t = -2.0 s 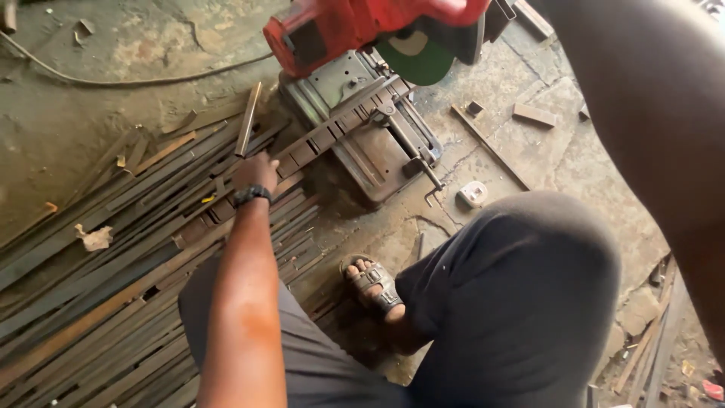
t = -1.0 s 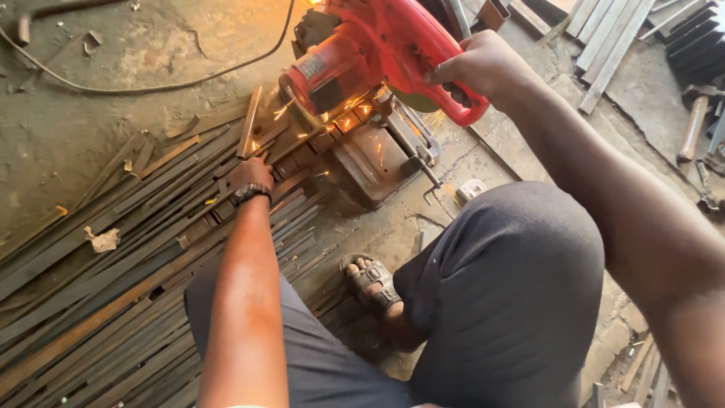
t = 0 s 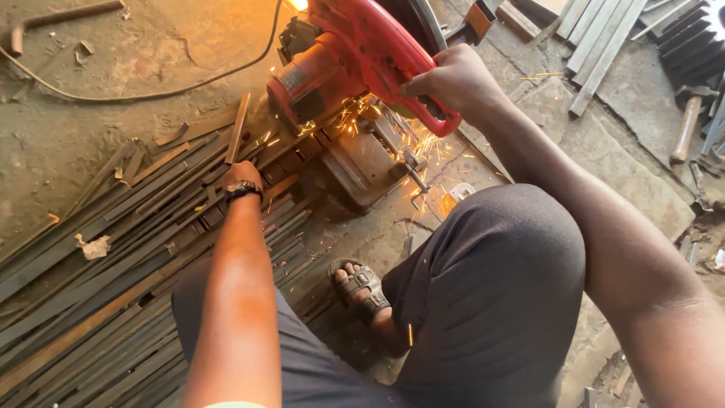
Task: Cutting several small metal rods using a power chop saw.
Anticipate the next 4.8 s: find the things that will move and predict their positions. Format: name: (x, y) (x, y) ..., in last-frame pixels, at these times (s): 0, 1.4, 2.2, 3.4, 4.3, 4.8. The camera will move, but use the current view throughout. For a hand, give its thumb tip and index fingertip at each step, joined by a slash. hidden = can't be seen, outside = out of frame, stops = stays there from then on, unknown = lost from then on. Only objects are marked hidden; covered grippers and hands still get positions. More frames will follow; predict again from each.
long notched metal bar: (283, 167) (284, 165) (282, 165) (280, 150) (276, 158) (277, 158)
left hand: (246, 168)/(245, 171) (247, 169)/(245, 171) (247, 168)/(246, 171) (213, 186)/(210, 188) (226, 184)/(222, 187) (263, 154)/(259, 159)

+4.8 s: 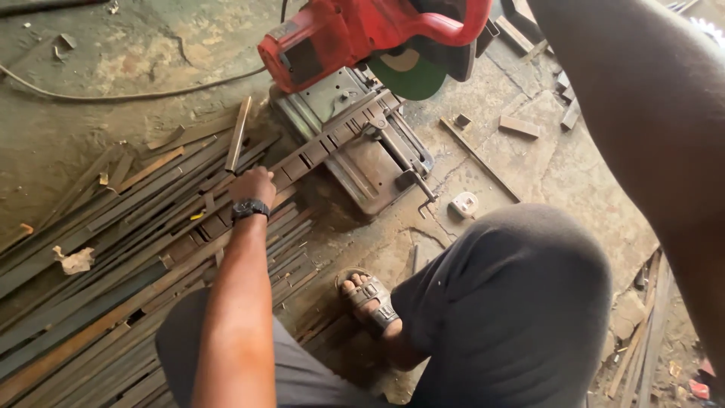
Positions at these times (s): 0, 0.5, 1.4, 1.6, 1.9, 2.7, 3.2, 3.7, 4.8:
red chop saw: hidden (376, 49) (378, 83) (377, 87) (376, 89) (377, 89) (376, 90) (380, 90) (378, 100)

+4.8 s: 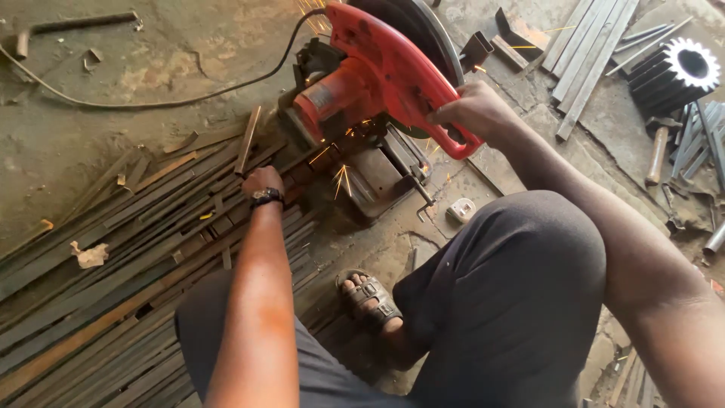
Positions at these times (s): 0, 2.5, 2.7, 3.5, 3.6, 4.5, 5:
red chop saw: (383, 88) hidden (371, 52) (373, 74) (373, 73) (378, 75) (376, 78)
left hand: (267, 174)/(269, 178) (285, 162)/(273, 171) stops

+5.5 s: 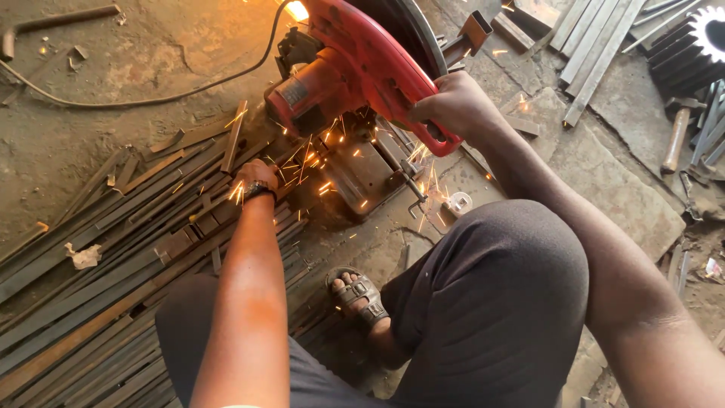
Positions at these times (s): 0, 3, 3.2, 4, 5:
red chop saw: (361, 79) hidden (351, 52) (346, 79) (345, 77)
left hand: (276, 166)/(259, 170) (314, 137)/(309, 140) (313, 133)/(311, 137) (323, 118)/(315, 108) (317, 160)/(310, 152)

